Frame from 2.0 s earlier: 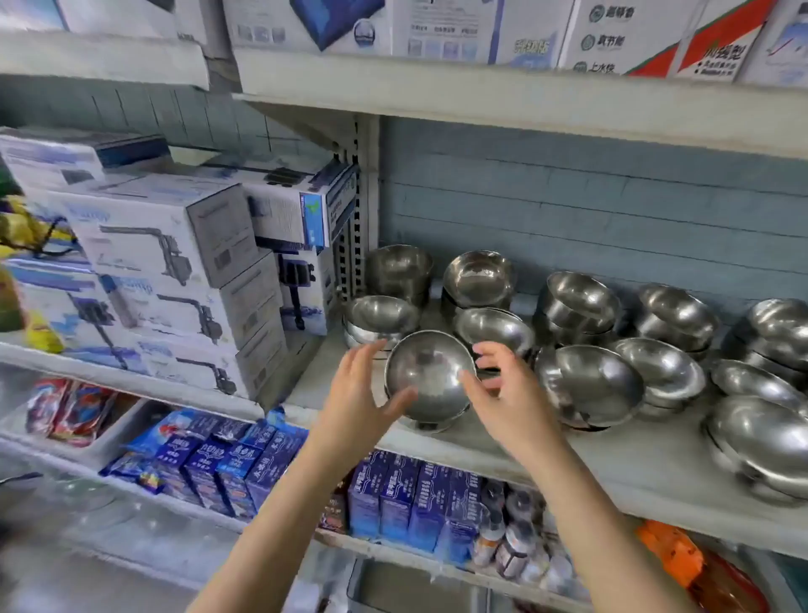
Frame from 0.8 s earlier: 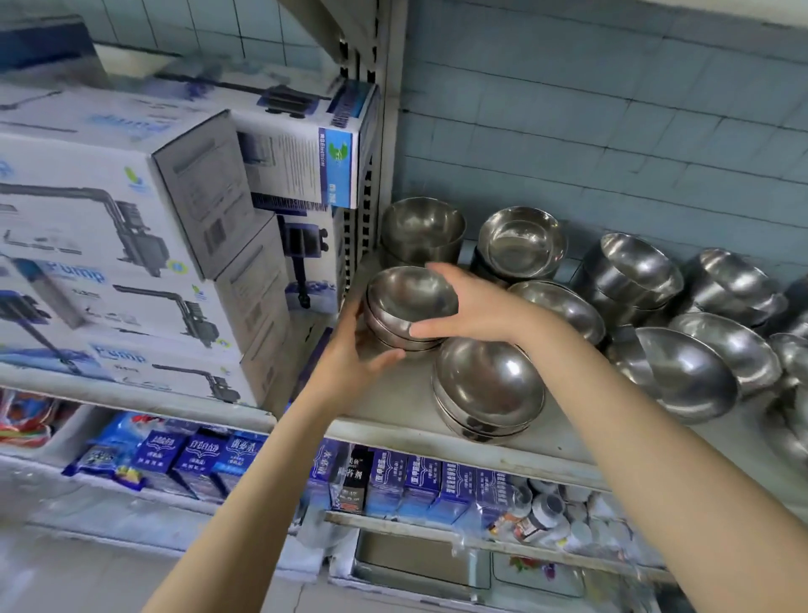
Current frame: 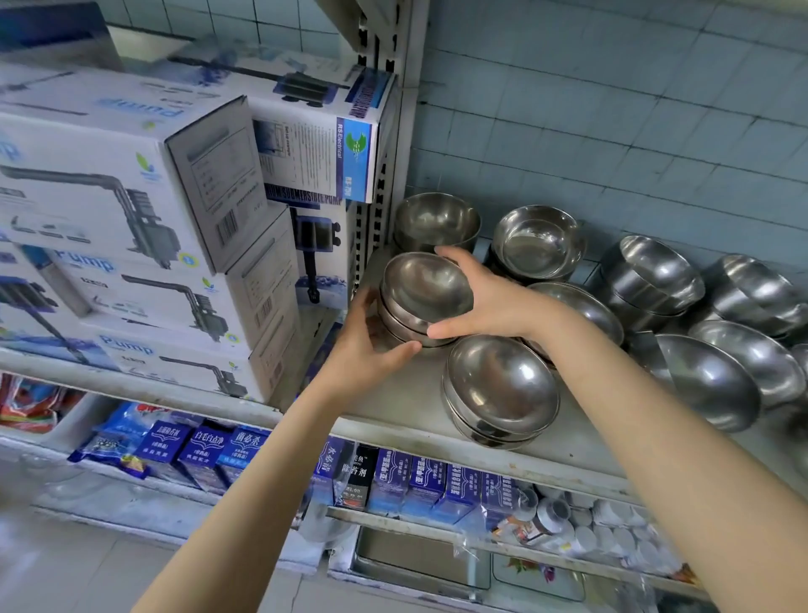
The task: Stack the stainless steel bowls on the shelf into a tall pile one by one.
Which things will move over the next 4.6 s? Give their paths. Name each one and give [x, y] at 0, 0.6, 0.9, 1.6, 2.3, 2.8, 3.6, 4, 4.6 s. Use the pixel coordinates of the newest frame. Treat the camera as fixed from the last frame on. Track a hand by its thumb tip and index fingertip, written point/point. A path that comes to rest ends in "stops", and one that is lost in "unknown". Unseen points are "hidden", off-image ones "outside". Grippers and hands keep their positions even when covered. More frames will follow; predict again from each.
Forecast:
stack of three shallow steel bowls: [500, 392] [500, 392] [500, 392] [500, 392] [500, 392] [454, 397] [440, 384] [412, 361] [410, 357]
stack of two shallow steel bowls: [425, 297] [513, 283] [528, 348] [486, 341] [469, 334] [470, 336] [459, 329] [427, 309] [422, 306]
left hand: [421, 346]/[380, 287] [502, 357]/[456, 260] [524, 409]/[470, 316] [477, 425]/[446, 325] [452, 378]/[425, 321] [462, 378]/[438, 317] [442, 417]/[413, 316] [425, 397]/[378, 302] [577, 428]/[507, 345]
right hand: [426, 334]/[434, 246] [511, 341]/[509, 221] [524, 399]/[527, 282] [486, 388]/[493, 279] [481, 387]/[504, 267] [474, 395]/[496, 284] [469, 395]/[489, 281] [440, 365]/[463, 259] [679, 418]/[691, 331]

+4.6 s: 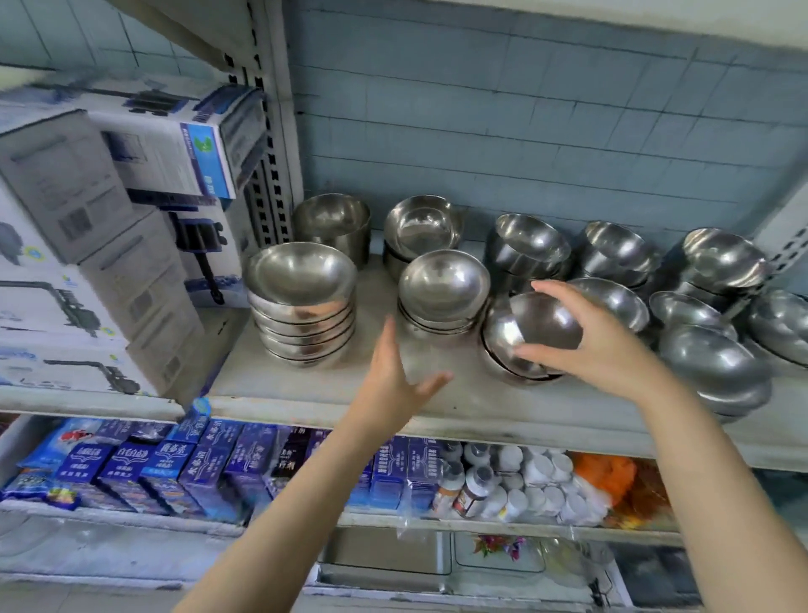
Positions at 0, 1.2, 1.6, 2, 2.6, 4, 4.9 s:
stack of three shallow steel bowls: [530, 336] [561, 333] [559, 336] [534, 351] [532, 353] [526, 344] [524, 371]
shallow steel bowl: [612, 302] [612, 302] [612, 302] [612, 302] [612, 302] [595, 305] [537, 321]
left hand: [451, 378]/[392, 317] [517, 361]/[492, 332] [523, 361]/[489, 333] [491, 374]/[466, 342] [495, 374]/[480, 326] [526, 388]/[476, 333] [521, 387]/[480, 334]
right hand: [516, 351]/[529, 280] [560, 359]/[556, 292] [559, 359]/[556, 294] [542, 380]/[545, 298] [545, 402]/[567, 323] [594, 342]/[609, 270] [564, 358]/[552, 258]

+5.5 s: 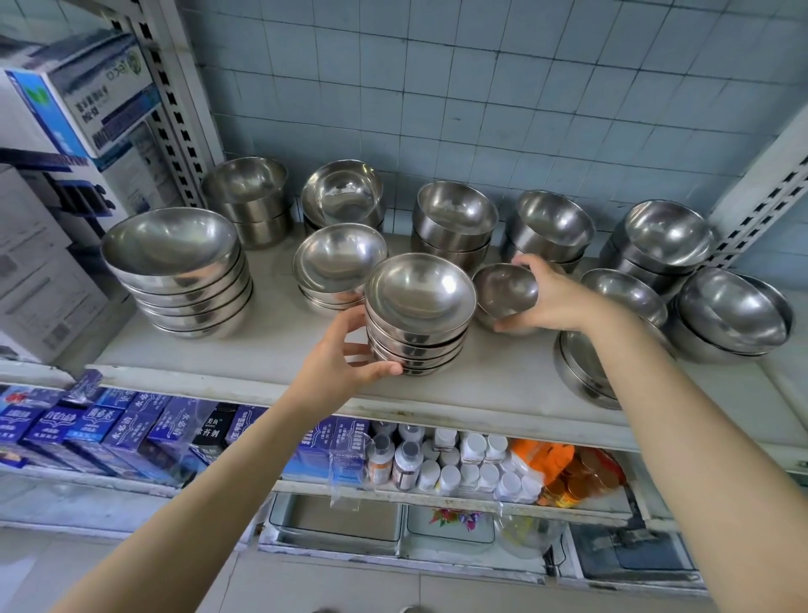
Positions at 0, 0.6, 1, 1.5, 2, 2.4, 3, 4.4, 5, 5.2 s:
stack of three shallow steel bowls: [417, 348] [417, 348] [416, 350] [419, 345] [436, 336] [392, 307] [326, 304] [305, 311] stops
shallow steel bowl: [419, 298] [419, 298] [414, 329] [421, 319] [439, 314] [394, 287] [317, 283] [296, 287] stops
shallow steel bowl: [505, 296] [431, 243] [410, 284] [422, 284] [442, 279] [395, 254] [308, 249] [289, 250] stops
stack of three shallow steel bowls: [338, 267] [338, 267] [338, 267] [338, 267] [333, 291] [263, 327] [190, 342] [465, 314] [465, 314] [460, 326]
shallow steel bowl: [583, 353] [583, 353] [583, 353] [583, 353] [583, 353] [583, 353] [583, 353] [583, 353] [583, 353] [613, 344]
left hand: [403, 366]/[377, 307] [403, 366]/[377, 310] [403, 366]/[374, 311] [318, 284]/[284, 296] [316, 321]/[305, 297] [242, 356]/[238, 312] [169, 371]/[181, 326] [456, 366]/[425, 294] [455, 369]/[433, 294] [460, 372]/[437, 295]
right hand: [490, 328]/[510, 260] [427, 285]/[445, 188] [408, 328]/[419, 224] [406, 388]/[463, 301] [419, 364]/[470, 303] [387, 343]/[423, 277] [311, 344]/[354, 262] [481, 362]/[487, 257] [499, 351]/[500, 242] [584, 377]/[612, 286]

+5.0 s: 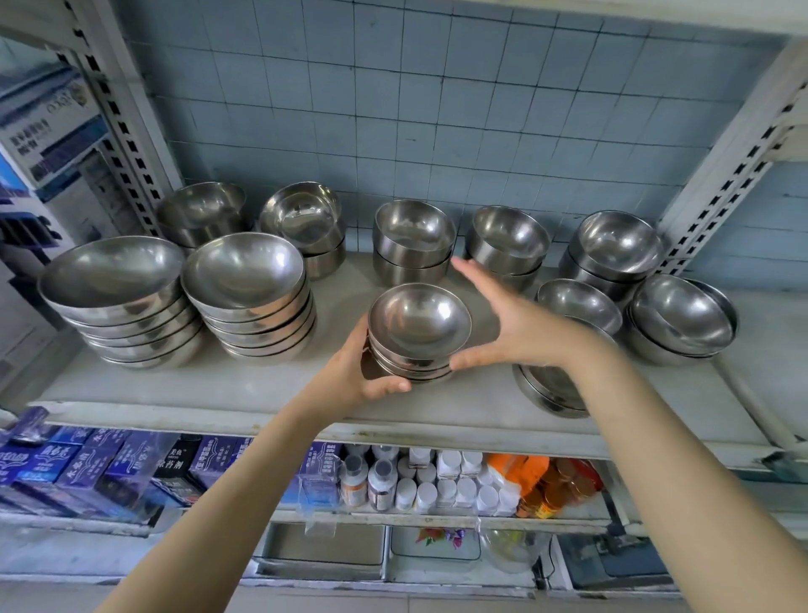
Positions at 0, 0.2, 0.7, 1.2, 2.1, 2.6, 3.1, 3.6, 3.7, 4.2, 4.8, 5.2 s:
stack of three shallow steel bowls: [418, 331] [412, 344] [412, 344] [412, 344] [412, 344] [374, 347] stops
shallow steel bowl: [555, 373] [560, 353] [483, 281] [419, 311] [400, 317] [377, 327] [380, 320] stops
shallow steel bowl: [549, 401] [549, 401] [549, 401] [549, 401] [397, 248] [375, 286] [381, 284] stops
shallow steel bowl: [579, 305] [579, 305] [579, 305] [579, 305] [579, 305] [579, 305] [579, 305] [589, 311] [589, 311] [561, 330] [568, 328] [536, 353]
shallow steel bowl: [680, 313] [680, 313] [680, 313] [680, 313] [680, 313] [680, 313] [680, 313] [680, 312] [676, 312] [674, 309] [676, 301] [569, 305]
left hand: [413, 387]/[391, 311] [417, 389]/[395, 312] [421, 389]/[399, 316] [415, 389]/[396, 324] [401, 378]/[381, 320] [385, 373]/[360, 315] [461, 404]/[450, 377] [613, 348]/[531, 290] [598, 349]/[552, 292] [556, 376]/[523, 311] [569, 372]/[521, 310] [531, 388]/[491, 327]
right hand: [450, 367]/[450, 259] [537, 388]/[563, 296] [459, 330]/[489, 239] [415, 347]/[437, 236] [377, 299]/[416, 199] [359, 327]/[383, 225] [537, 314]/[546, 268] [670, 348]/[717, 283] [669, 351]/[708, 284] [669, 348]/[712, 280] [658, 332]/[674, 257] [561, 333]/[549, 257]

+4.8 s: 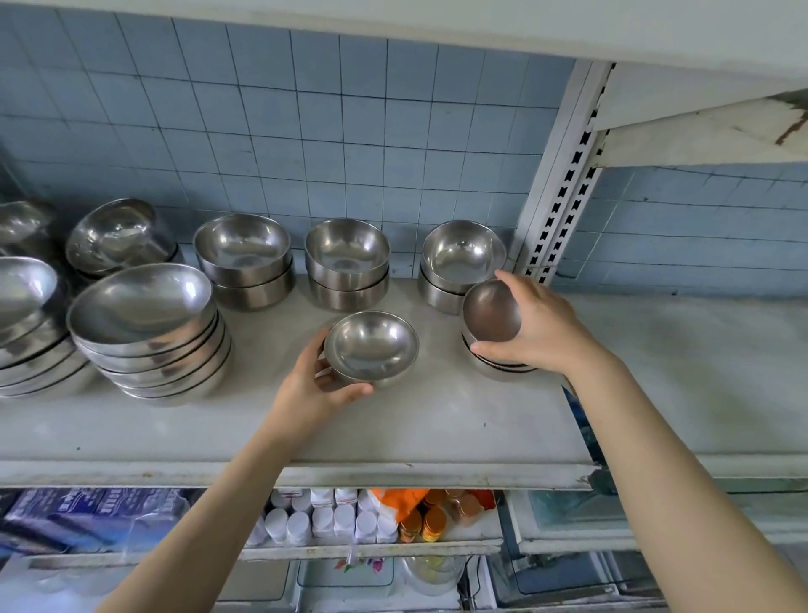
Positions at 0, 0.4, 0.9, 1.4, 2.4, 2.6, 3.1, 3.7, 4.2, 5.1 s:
shallow steel bowl: [370, 348] [340, 376] [344, 387] [344, 387] [344, 387] [313, 400] [278, 403] [292, 397] stops
shallow steel bowl: [495, 313] [347, 326] [340, 349] [340, 349] [340, 349] [301, 386] [267, 392] [289, 386] stops
stack of two shallow steel bowls: [495, 361] [495, 361] [495, 361] [489, 331] [423, 306] [306, 323] [268, 347] [268, 345] [275, 341] [278, 339]
left hand: [375, 395]/[342, 328] [344, 412]/[313, 348] [341, 407]/[311, 348] [355, 406]/[317, 349] [334, 410]/[294, 350] [311, 413]/[278, 354] [282, 420]/[255, 358] [261, 410]/[226, 358] [266, 403]/[233, 362] [278, 392]/[277, 365]
right hand: [472, 347]/[496, 267] [324, 357]/[344, 273] [332, 356]/[357, 287] [468, 373]/[500, 297] [412, 349]/[424, 252] [302, 372]/[306, 266] [267, 392]/[266, 286] [273, 399]/[274, 282] [283, 383]/[282, 283] [383, 338]/[389, 269]

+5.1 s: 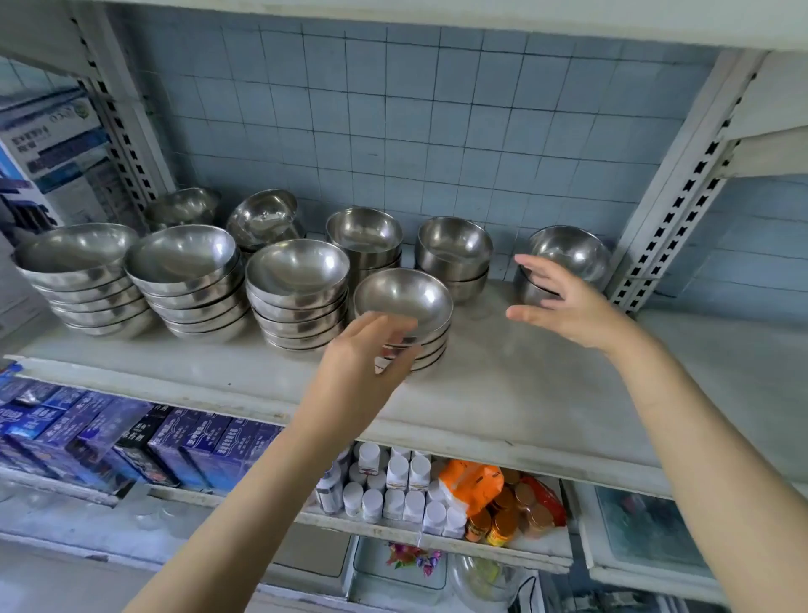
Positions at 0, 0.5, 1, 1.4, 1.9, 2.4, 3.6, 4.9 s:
stack of two deep steel bowls: [563, 262] [563, 262] [567, 275] [585, 330] [569, 346] [582, 357] stops
deep steel bowl: [453, 248] [453, 248] [453, 248] [453, 248] [453, 248] [456, 246] [612, 300] [612, 301]
deep steel bowl: [457, 287] [457, 287] [457, 287] [457, 287] [457, 287] [457, 287] [457, 287] [554, 227]
left hand: [411, 350]/[411, 327] [556, 328]/[499, 287] [553, 315]/[521, 281] [565, 368]/[535, 327] [562, 393]/[528, 315] [524, 394]/[489, 321] [581, 385]/[541, 325] [562, 255]/[505, 221]
right hand: [507, 313]/[508, 257] [590, 296]/[614, 246] [585, 297]/[602, 245] [622, 354]/[621, 298] [573, 291]/[563, 245] [466, 271]/[481, 221] [646, 338]/[634, 262] [595, 375]/[620, 327]

